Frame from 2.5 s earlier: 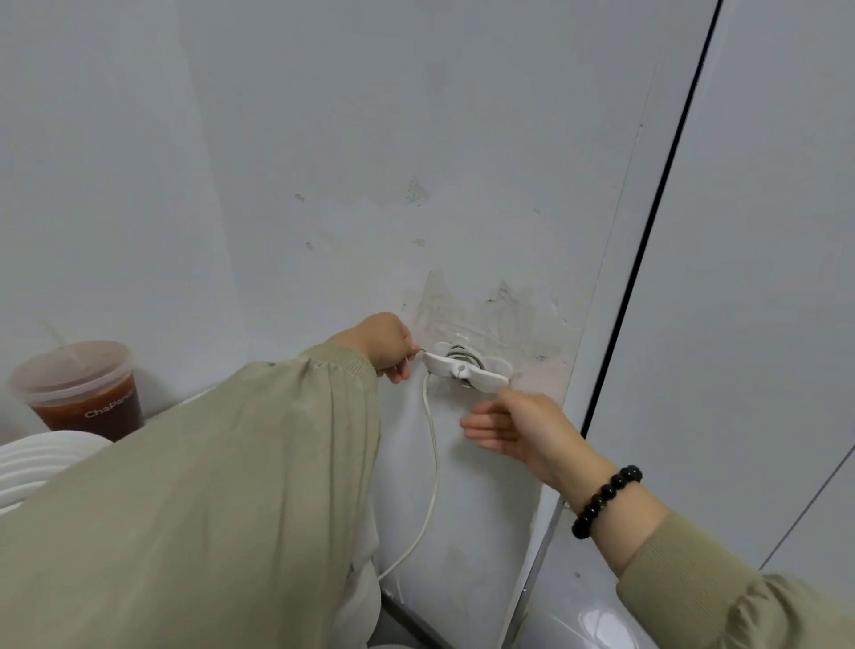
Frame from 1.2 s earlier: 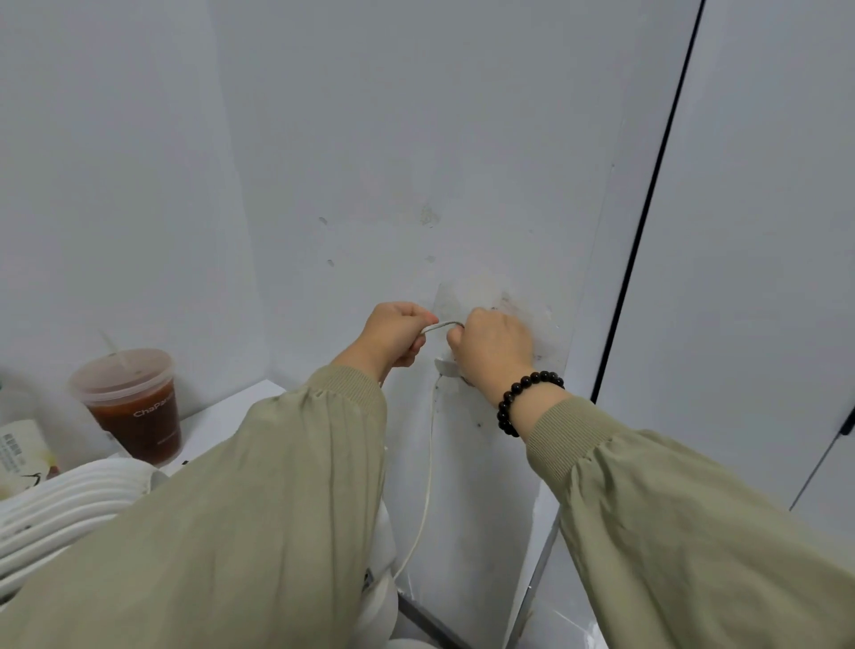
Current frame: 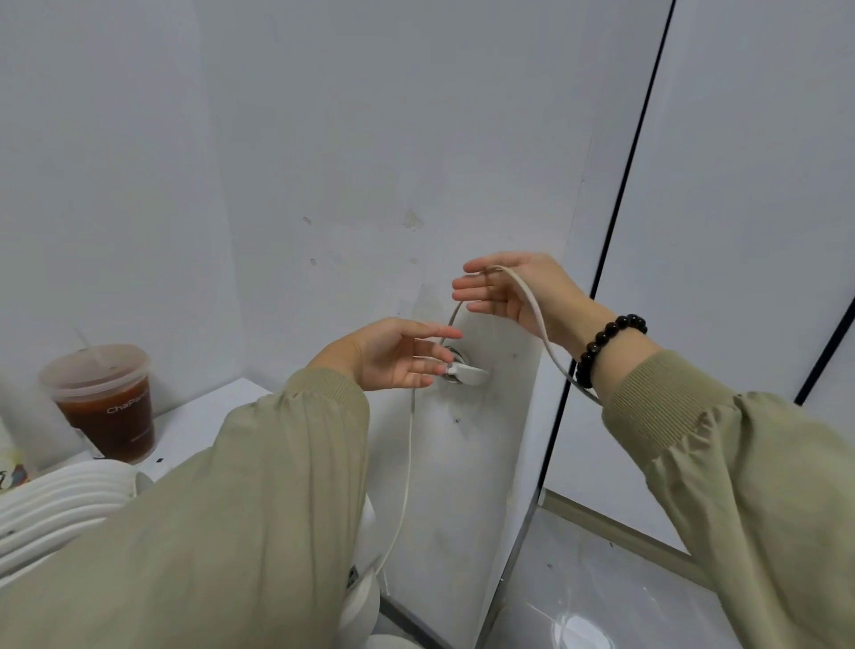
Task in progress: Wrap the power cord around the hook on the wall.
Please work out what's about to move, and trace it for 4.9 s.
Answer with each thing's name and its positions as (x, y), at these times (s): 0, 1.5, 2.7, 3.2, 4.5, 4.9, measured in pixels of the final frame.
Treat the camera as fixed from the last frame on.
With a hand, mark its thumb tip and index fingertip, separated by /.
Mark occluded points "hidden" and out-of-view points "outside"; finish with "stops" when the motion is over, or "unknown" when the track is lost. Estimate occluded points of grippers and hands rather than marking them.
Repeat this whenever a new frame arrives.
white power cord with plug: (461, 305) (448, 358) (449, 356) (419, 347) (461, 343) (452, 358)
left hand: (441, 334)/(461, 341) (409, 376)/(435, 376) (411, 345)/(398, 359) (412, 323)/(414, 347) (443, 403)/(477, 369) (419, 381)/(446, 379)
right hand: (483, 276)/(466, 271) (501, 392)/(488, 401) (492, 367)/(486, 370) (427, 348)/(456, 350) (521, 337)/(513, 342) (496, 389)/(492, 403)

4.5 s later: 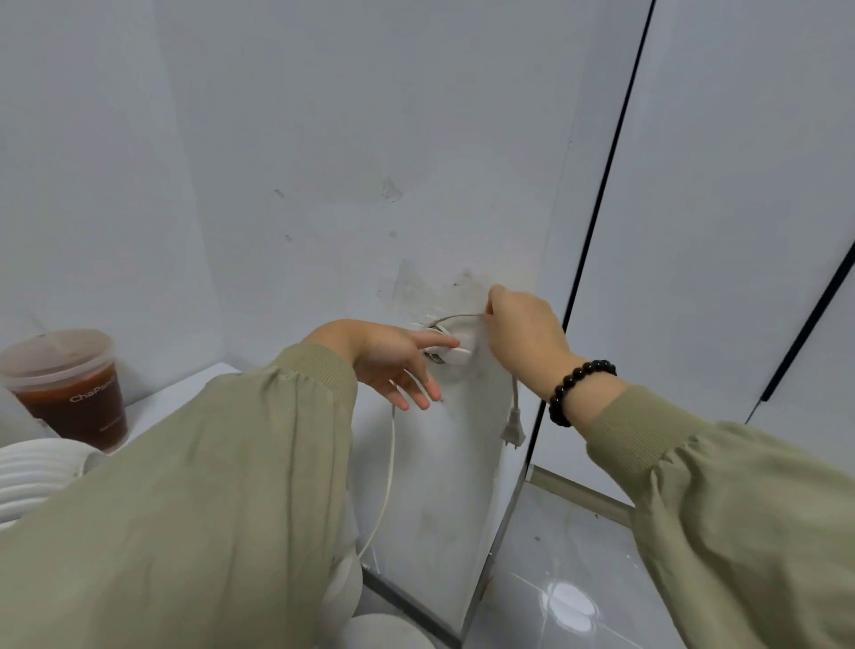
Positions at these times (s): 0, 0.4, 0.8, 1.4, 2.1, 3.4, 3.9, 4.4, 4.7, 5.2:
white power cord with plug: (444, 320) (435, 336) (429, 337) (432, 333) (437, 334) (432, 336) stops
left hand: (426, 382)/(461, 346) (400, 360)/(428, 357) (352, 375)/(372, 359) (377, 332)/(401, 330) (384, 338)/(422, 323) (425, 345)/(414, 345) (427, 343)/(413, 332) (427, 347)/(414, 337) (426, 342)/(412, 337) (427, 350)/(412, 349)
right hand: (505, 312)/(497, 318) (481, 367)/(476, 381) (430, 367)/(423, 368) (436, 383)/(425, 360) (481, 309)/(463, 276) (434, 364)/(424, 394) (426, 357)/(418, 388) (427, 363)/(418, 381) (426, 359)/(413, 374) (427, 360)/(417, 389)

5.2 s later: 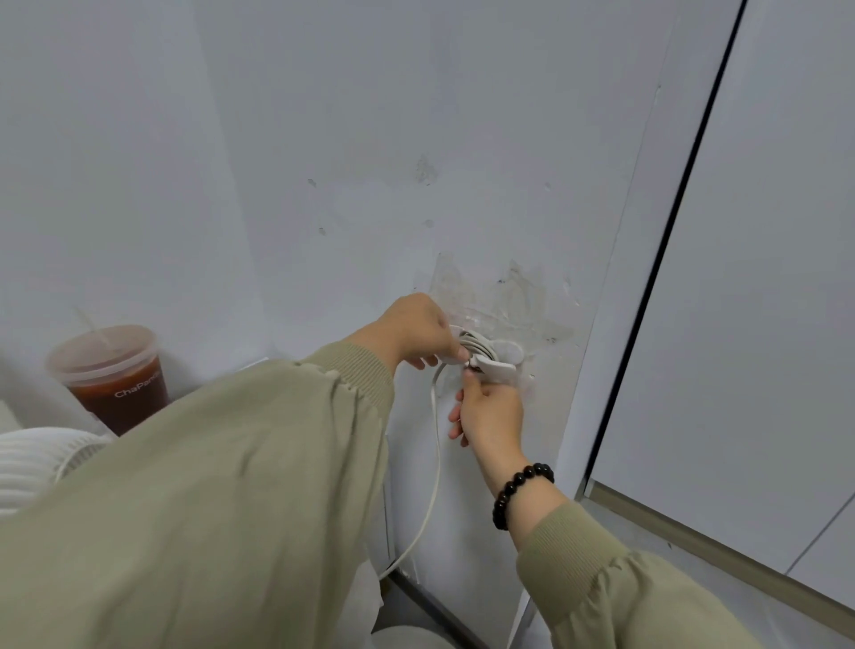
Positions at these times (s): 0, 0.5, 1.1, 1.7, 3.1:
white power cord with plug: (473, 345) (474, 344) (473, 345) (474, 344) (452, 362)
left hand: (467, 357)/(450, 355) (465, 346)/(440, 349) (475, 367)/(441, 350) (458, 337)/(452, 338) (453, 343)/(486, 351)
right hand: (468, 368)/(454, 401) (484, 373)/(480, 405) (486, 371)/(485, 413) (493, 396)/(501, 390) (520, 333)/(515, 327)

